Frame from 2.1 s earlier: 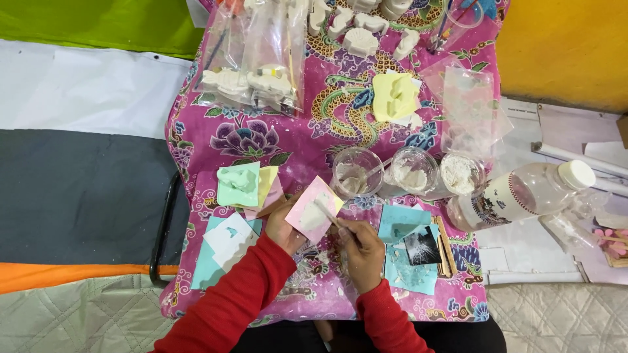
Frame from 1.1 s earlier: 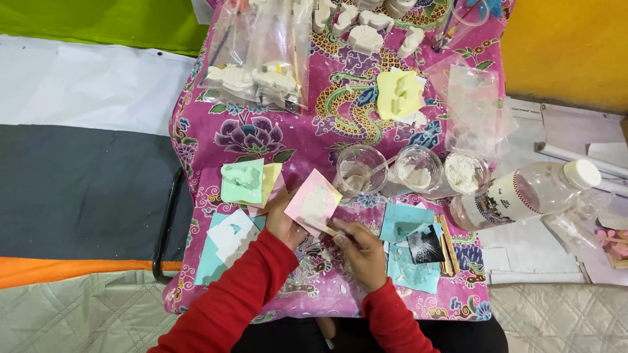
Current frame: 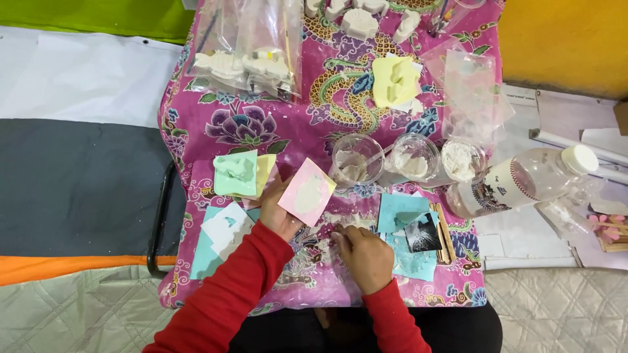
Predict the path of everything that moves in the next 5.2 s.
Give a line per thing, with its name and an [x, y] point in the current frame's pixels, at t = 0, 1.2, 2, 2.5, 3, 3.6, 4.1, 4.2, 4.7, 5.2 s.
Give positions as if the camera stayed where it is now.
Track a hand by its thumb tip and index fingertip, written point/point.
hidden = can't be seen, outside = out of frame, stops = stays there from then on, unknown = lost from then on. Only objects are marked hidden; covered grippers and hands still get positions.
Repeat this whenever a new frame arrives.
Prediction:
wooden craft stick: hidden [336, 202] [333, 204] [337, 203] [342, 198] [333, 208] [331, 206] [322, 213] [313, 216] [317, 216]
left hand: [293, 178]/[308, 173] [265, 188]/[280, 183] [257, 205]/[270, 198] [256, 209]/[268, 202] [299, 189]/[310, 182] [301, 194]/[310, 185] [294, 186]/[305, 177] [291, 183]/[302, 174] [276, 182]/[294, 174] [288, 187]/[298, 174]
right hand: [334, 235]/[346, 237] [338, 211]/[336, 197] [337, 211]/[337, 204] [344, 209]/[342, 210] [343, 209]/[341, 207] [332, 216]/[334, 207] [331, 214]/[332, 207] [324, 219]/[325, 211] [314, 224]/[314, 215] [318, 222]/[316, 213]

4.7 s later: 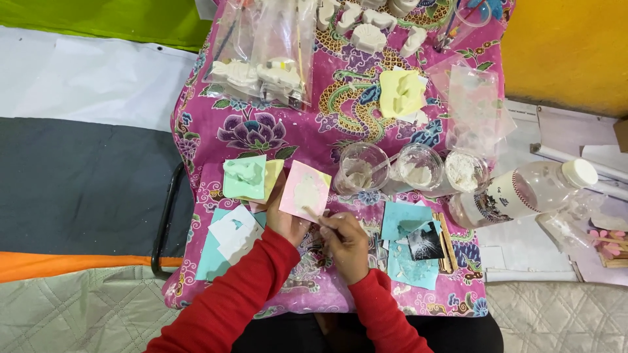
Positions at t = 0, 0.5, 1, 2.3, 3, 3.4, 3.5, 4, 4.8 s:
pink square silicone mold: [305, 191] [312, 197] [318, 207] stops
wooden craft stick: [320, 220] [324, 220] [325, 220] [341, 211] [342, 208] [339, 211] [342, 208] stops
left hand: [284, 186]/[302, 179] [295, 191]/[305, 179] [308, 196]/[317, 186] [305, 193]/[315, 186] [305, 194]/[315, 184] [305, 195]/[314, 185] stops
right hand: [320, 228]/[320, 219] [325, 226]/[323, 217] [329, 226]/[327, 219] [342, 218]/[345, 210] [343, 215]/[346, 207] [341, 217]/[342, 208] [343, 216]/[344, 208] stops

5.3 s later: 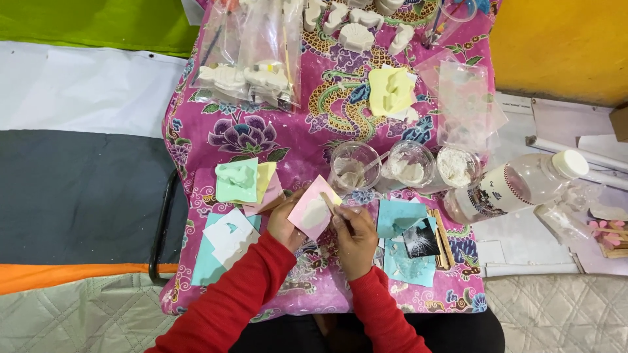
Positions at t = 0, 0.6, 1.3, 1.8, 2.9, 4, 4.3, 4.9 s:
left hand: [301, 203]/[309, 190] [301, 202]/[310, 188] [303, 201]/[312, 189] [302, 202]/[311, 191] [303, 192]/[314, 181] stops

